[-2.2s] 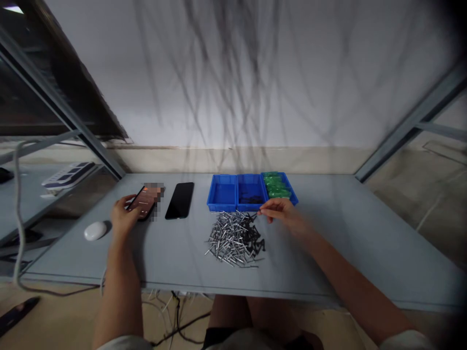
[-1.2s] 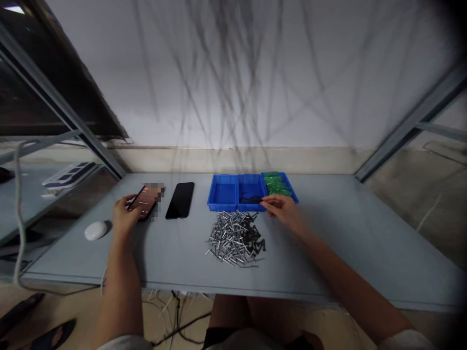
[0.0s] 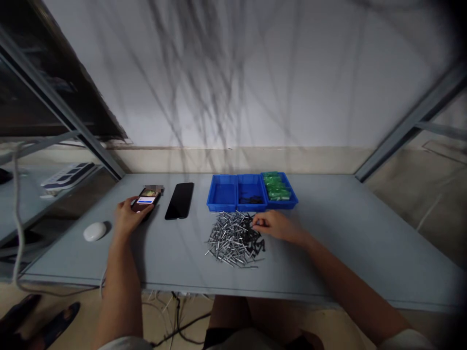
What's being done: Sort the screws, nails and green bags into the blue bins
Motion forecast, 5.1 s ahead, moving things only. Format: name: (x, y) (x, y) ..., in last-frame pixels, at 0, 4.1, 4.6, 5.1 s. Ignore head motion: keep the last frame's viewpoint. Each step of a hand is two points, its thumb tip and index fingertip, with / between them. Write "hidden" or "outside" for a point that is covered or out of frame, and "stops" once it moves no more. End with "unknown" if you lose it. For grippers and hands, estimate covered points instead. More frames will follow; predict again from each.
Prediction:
black screw: (252, 225) (255, 221) (255, 213) (257, 201)
right hand: (255, 228)/(254, 229) (260, 222)/(259, 224) (257, 213)/(256, 213) (261, 204)/(258, 202)

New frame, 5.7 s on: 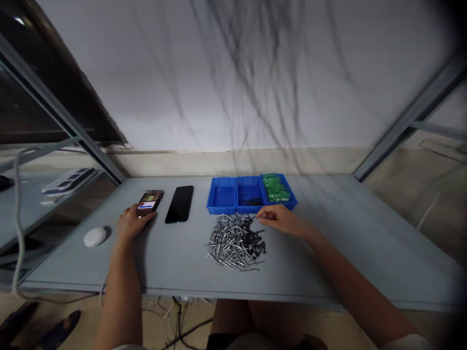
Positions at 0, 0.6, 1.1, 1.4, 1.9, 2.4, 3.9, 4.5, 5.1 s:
black screw: (260, 231) (259, 229) (262, 207) (260, 202) (256, 203) (256, 203) hidden hidden hidden
black screw: hidden hidden hidden hidden hidden hidden (254, 222) (253, 204) (257, 203)
left hand: (155, 212)/(143, 206) (162, 196)/(152, 191) (212, 187)/(209, 182) (216, 191)/(211, 183) stops
right hand: (258, 220)/(256, 219) (265, 229)/(263, 231) (264, 207)/(265, 207) (264, 202)/(263, 201) (258, 205)/(258, 204) (258, 205)/(257, 203) (258, 220)/(257, 223) (258, 211)/(254, 208) (262, 204)/(260, 204)

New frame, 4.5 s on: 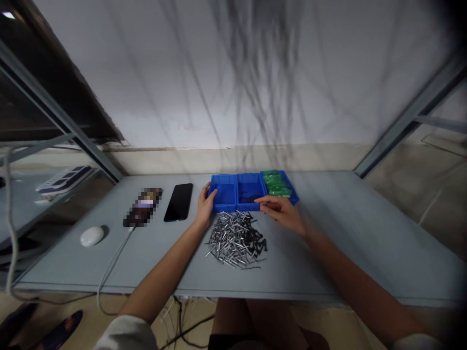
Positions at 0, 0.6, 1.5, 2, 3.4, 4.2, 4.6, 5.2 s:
black screw: hidden hidden hidden (253, 222) (260, 202) (255, 200) hidden hidden
right hand: (259, 208)/(254, 205) (263, 201)/(261, 201) (256, 214)/(252, 211) (258, 223)/(255, 225) (264, 202)/(260, 202) (261, 203)/(255, 200) (255, 216)/(251, 215) (255, 221)/(248, 214)

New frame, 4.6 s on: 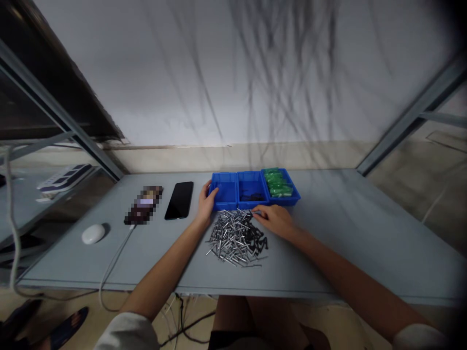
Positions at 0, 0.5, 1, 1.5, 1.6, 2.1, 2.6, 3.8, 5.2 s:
black screw: hidden (252, 219) (253, 217) (255, 215) (256, 212) (264, 196) (256, 198) hidden hidden
right hand: (256, 214)/(251, 213) (256, 219)/(249, 212) (256, 216)/(254, 217) (256, 213)/(257, 217) (257, 209)/(258, 213) (269, 196)/(268, 196) (260, 201)/(259, 201) (250, 220)/(251, 216) (253, 212)/(253, 214)

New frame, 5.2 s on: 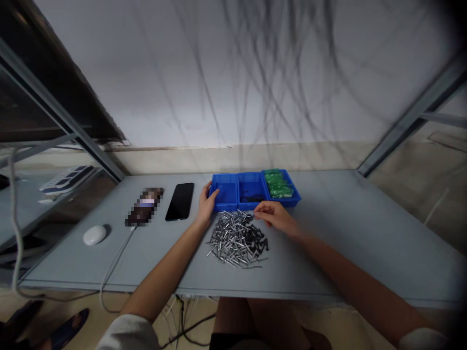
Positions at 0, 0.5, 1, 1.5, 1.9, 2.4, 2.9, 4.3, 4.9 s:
black screw: (253, 216) (259, 202) (261, 199) (256, 199) hidden hidden hidden hidden hidden
black screw: hidden hidden hidden hidden hidden (251, 221) (256, 219) (264, 199) (263, 195)
right hand: (253, 213)/(254, 215) (262, 203)/(261, 203) (264, 200)/(262, 200) (260, 205)/(257, 200) (254, 220)/(252, 219) (253, 221)/(253, 221) (259, 216)/(257, 218) (267, 197)/(266, 198) (275, 192)/(269, 192)

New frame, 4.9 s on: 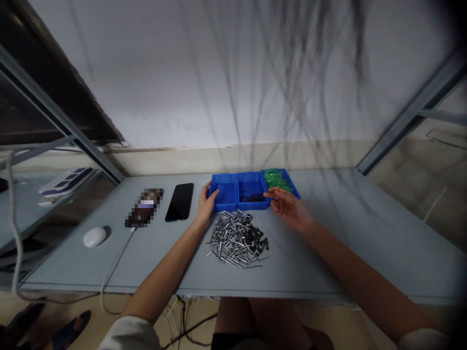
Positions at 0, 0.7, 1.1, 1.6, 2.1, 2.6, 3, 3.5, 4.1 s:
black screw: hidden hidden hidden (257, 227) (259, 207) (263, 192) (260, 193) (259, 196) hidden
left hand: (218, 190)/(213, 182) (218, 190)/(213, 181) (218, 190)/(213, 182) (217, 189)/(211, 180) (277, 283)/(284, 265) (264, 252)/(264, 248) (258, 238)/(257, 236) (260, 227)/(261, 223) (217, 190)/(207, 179)
right hand: (274, 192)/(269, 191) (261, 232)/(257, 228) (263, 241)/(257, 231) (258, 229)/(256, 228) (260, 202)/(259, 210) (268, 192)/(264, 194) (264, 195)/(260, 191) (262, 197)/(259, 195) (257, 216)/(254, 214)

